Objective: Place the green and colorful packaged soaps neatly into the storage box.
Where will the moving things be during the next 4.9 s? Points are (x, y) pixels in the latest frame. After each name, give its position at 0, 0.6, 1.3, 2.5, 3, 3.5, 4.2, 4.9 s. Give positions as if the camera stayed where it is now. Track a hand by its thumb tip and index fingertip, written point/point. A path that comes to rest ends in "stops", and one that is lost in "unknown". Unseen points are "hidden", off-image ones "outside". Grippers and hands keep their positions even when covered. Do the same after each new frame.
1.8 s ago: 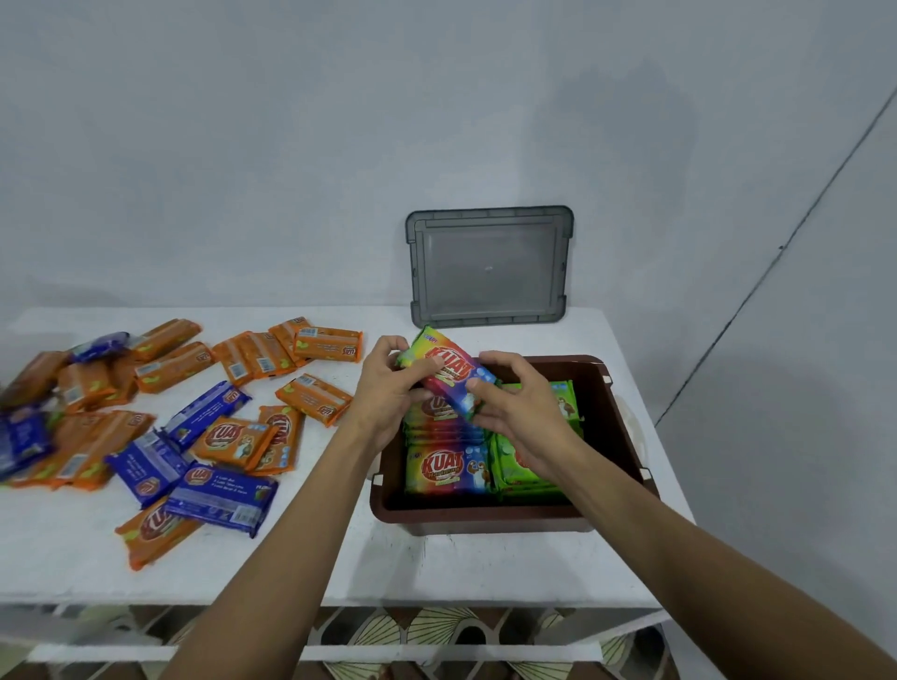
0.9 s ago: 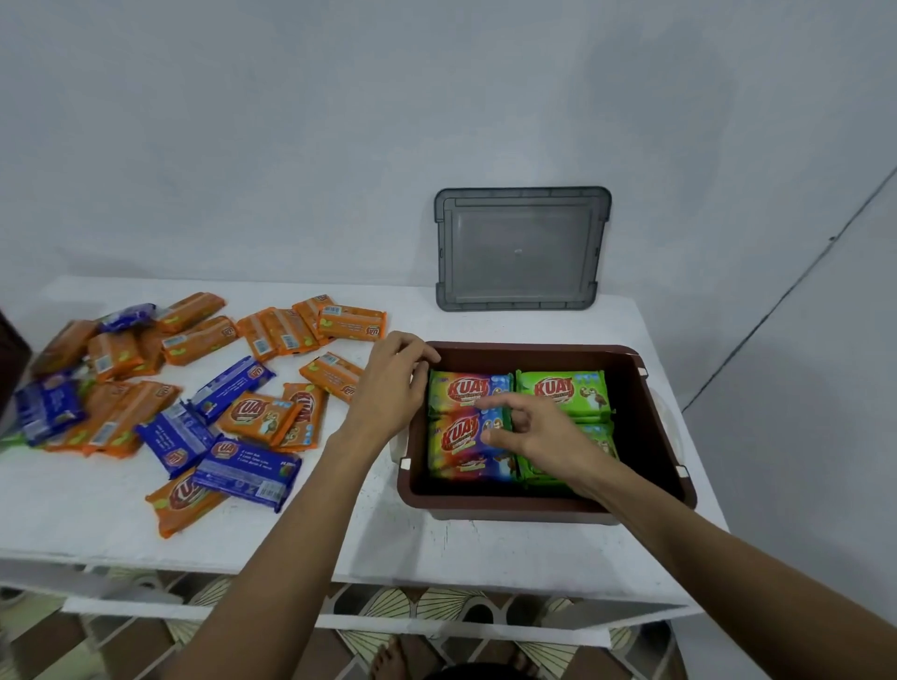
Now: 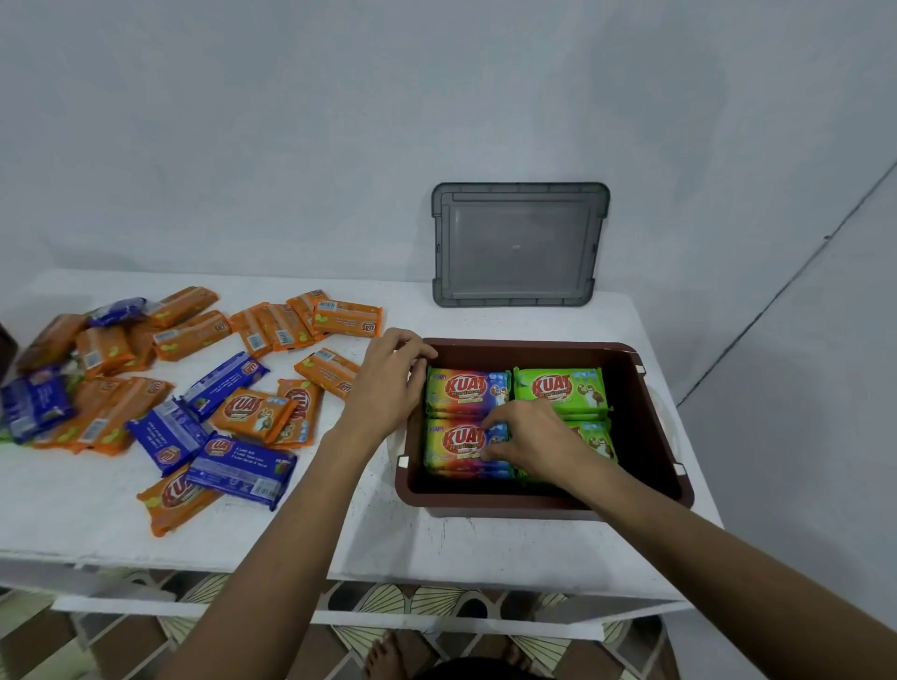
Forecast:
rainbow soap packet: hidden hidden hidden hidden (90, 310) (98, 301) (99, 299) (105, 294)
green soap packet: (0, 433) (0, 433) (0, 433) (0, 433) (0, 433) hidden hidden (34, 323)
left hand: (418, 358)/(430, 353) (392, 363)/(403, 347) (66, 366)/(67, 354) (70, 374)/(47, 363) (68, 374)/(46, 364) (73, 377)/(43, 365) (72, 366)/(48, 354) (42, 322)/(33, 310)
right hand: (478, 451)/(483, 420) (450, 351)/(455, 347) (162, 304)/(171, 296) (89, 332)/(103, 315) (87, 326)/(100, 303) (88, 295)/(101, 283) (90, 288)/(107, 275) (102, 287)/(117, 276)

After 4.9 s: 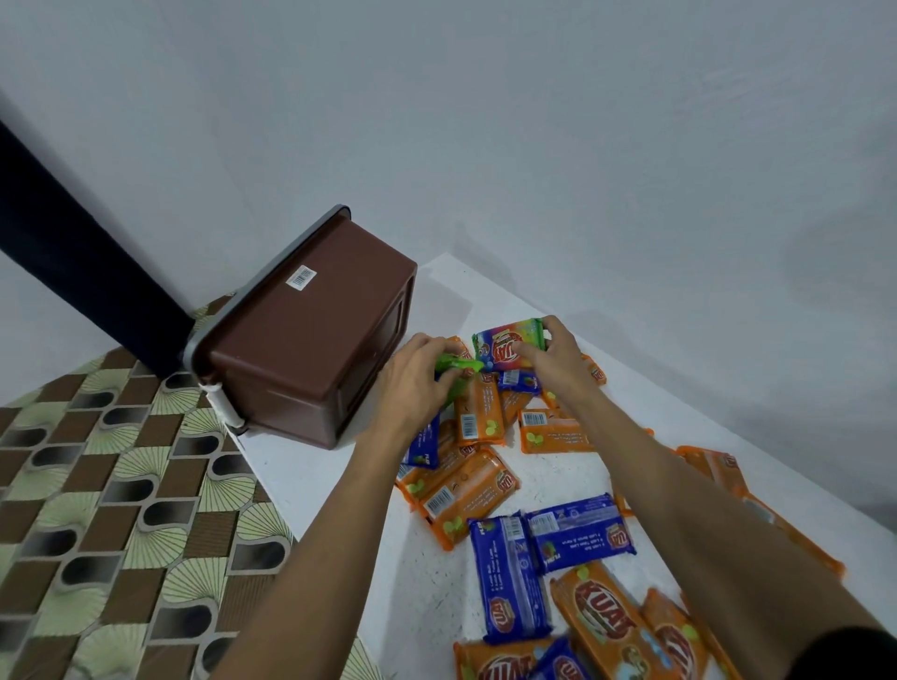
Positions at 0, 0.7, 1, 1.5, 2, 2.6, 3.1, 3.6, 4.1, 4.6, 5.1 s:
rainbow soap packet: (509, 345) (552, 365) (637, 407) outside outside outside outside outside outside stops
green soap packet: (457, 369) (468, 365) (524, 394) (729, 556) outside outside outside outside outside outside outside
left hand: (459, 365)/(457, 345) (434, 343)/(435, 338) (485, 378)/(486, 348) (660, 528)/(707, 512) outside outside outside outside outside outside outside
right hand: (513, 339)/(528, 328) (565, 359)/(577, 322) (656, 402)/(659, 372) outside outside outside outside outside outside outside outside

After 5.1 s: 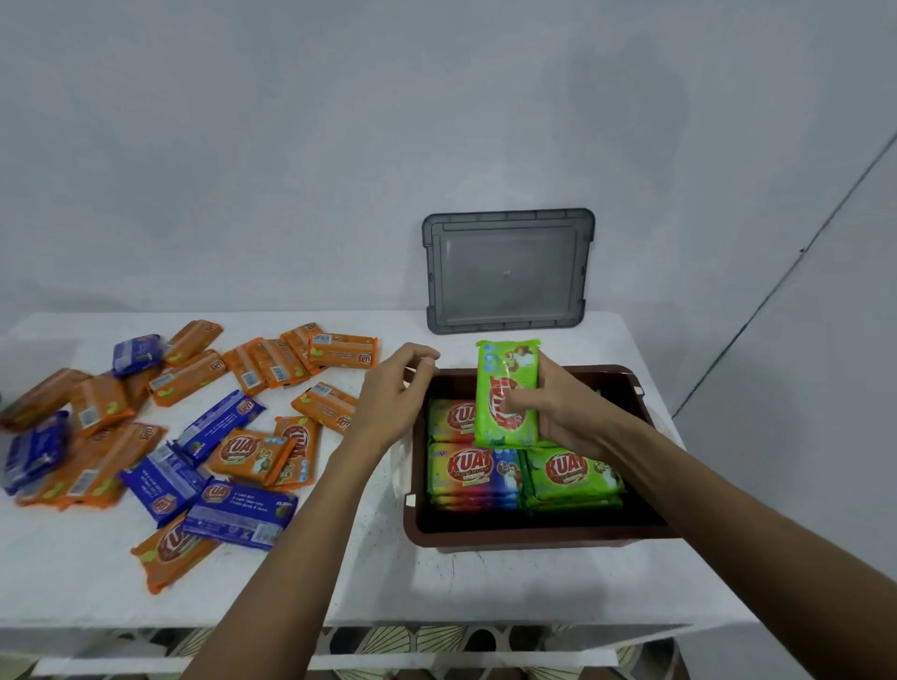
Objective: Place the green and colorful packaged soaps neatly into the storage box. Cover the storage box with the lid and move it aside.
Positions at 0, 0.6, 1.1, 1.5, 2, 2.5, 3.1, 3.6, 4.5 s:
green soap packet: (506, 393) (565, 438) (574, 457) (567, 462) (571, 464) (571, 464) (571, 464) (571, 464) hidden
gray plastic lid: (507, 272) (507, 272) (507, 272) (507, 272) (507, 272) (507, 272) (506, 270) (518, 271) (532, 410)
left hand: (428, 357)/(439, 357) (431, 387)/(441, 385) (431, 389)/(439, 385) (431, 388)/(438, 386) (445, 370)/(444, 362) (444, 300)/(438, 301) (438, 283)/(428, 289) (411, 265)/(430, 276) (425, 393)/(416, 375)
right hand: (494, 409)/(486, 362) (570, 422)/(562, 402) (585, 453)/(584, 438) (578, 461)/(586, 440) (566, 368)/(574, 371) (563, 286)/(577, 295) (576, 282)/(578, 280) (607, 257)/(593, 276) (645, 392)/(637, 379)

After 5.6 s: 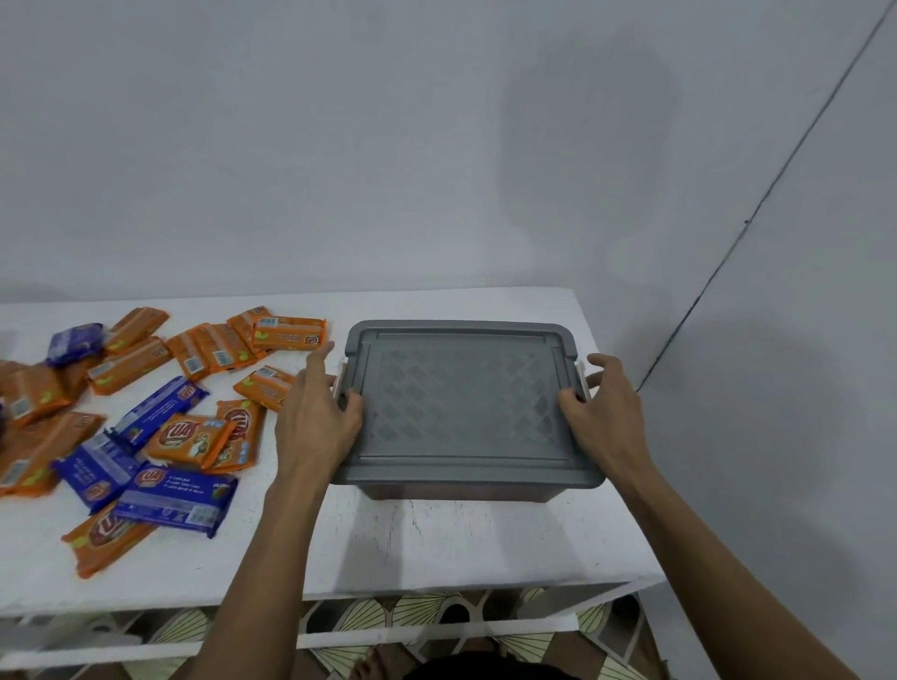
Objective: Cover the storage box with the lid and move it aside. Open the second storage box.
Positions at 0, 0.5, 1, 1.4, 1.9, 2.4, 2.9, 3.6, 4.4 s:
gray plastic lid: (464, 401) (466, 403) (465, 396) (472, 345) (479, 275) (478, 263) stops
brown storage box: (464, 484) (464, 484) (468, 475) (473, 419) (480, 338) (480, 320) stops
left hand: (355, 389)/(329, 346) (354, 381)/(348, 365) (352, 379)/(351, 356) (373, 328)/(370, 313) (400, 260)/(396, 252) (405, 247)/(398, 241) (331, 284)/(330, 298) outside outside
right hand: (569, 387)/(590, 355) (576, 373)/(569, 357) (566, 374)/(571, 348) (564, 326)/(568, 306) (556, 259)/(562, 248) (552, 245)/(558, 234) (456, 253)/(472, 256) outside/(21, 252) outside

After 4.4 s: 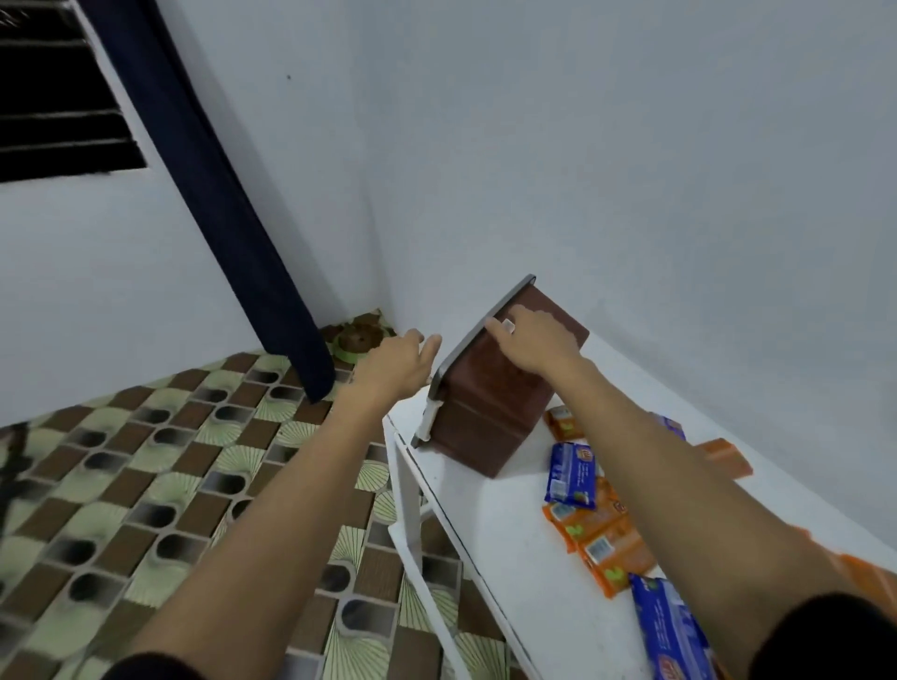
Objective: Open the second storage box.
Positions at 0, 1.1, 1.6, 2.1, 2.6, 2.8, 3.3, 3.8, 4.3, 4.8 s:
brown storage box: (505, 381) (550, 393) (661, 419) (806, 533) outside outside outside outside hidden hidden
gray plastic lid: (474, 336) (514, 337) (658, 339) (816, 447) outside outside outside outside outside outside
left hand: (433, 339)/(418, 348) (468, 382)/(434, 384) (558, 362)/(512, 325) (660, 397)/(610, 343) (852, 481)/(732, 399) outside/(797, 454) outside outside outside outside
right hand: (487, 318)/(511, 319) (540, 324)/(561, 325) (748, 329)/(760, 344) outside outside outside outside unknown

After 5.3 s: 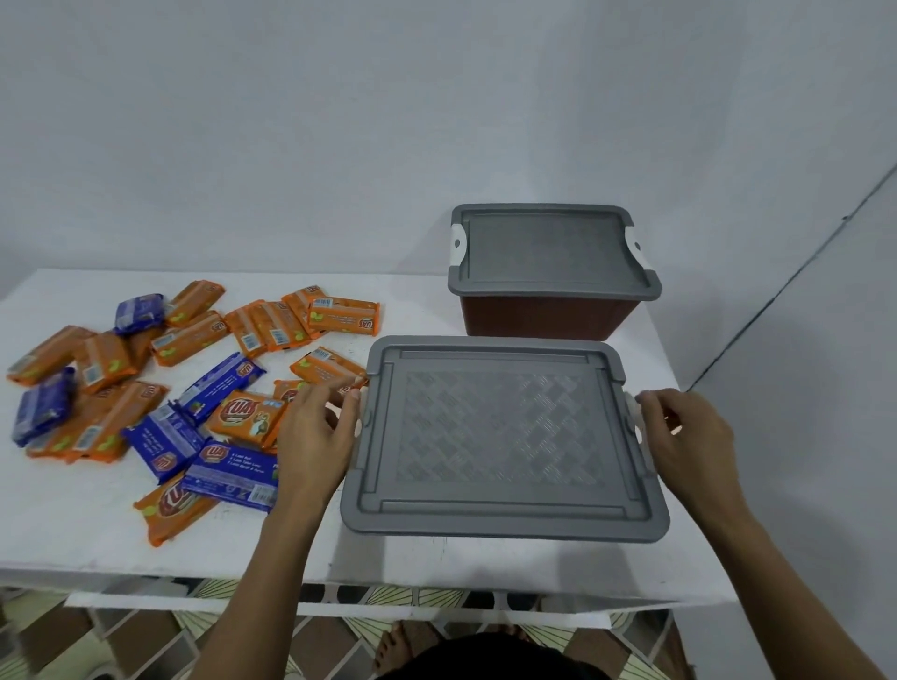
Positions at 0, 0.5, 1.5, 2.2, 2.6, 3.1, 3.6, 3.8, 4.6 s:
gray plastic lid: (500, 433) (500, 437) (503, 280) (497, 279) (498, 302) stops
left hand: (352, 390)/(353, 380) (365, 404)/(372, 401) (378, 278)/(375, 239) (411, 291)/(403, 225) (412, 323)/(411, 256) (390, 311)/(397, 275) (389, 362)/(399, 346) (384, 376)/(397, 360) (298, 394)/(306, 376)
right hand: (647, 395)/(635, 409) (627, 412)/(625, 434) (628, 279)/(624, 245) (582, 292)/(586, 234) (581, 332)/(588, 274) (594, 315)/(604, 273) (582, 370)/(576, 357) (585, 386)/(579, 368) (418, 344)/(420, 330)

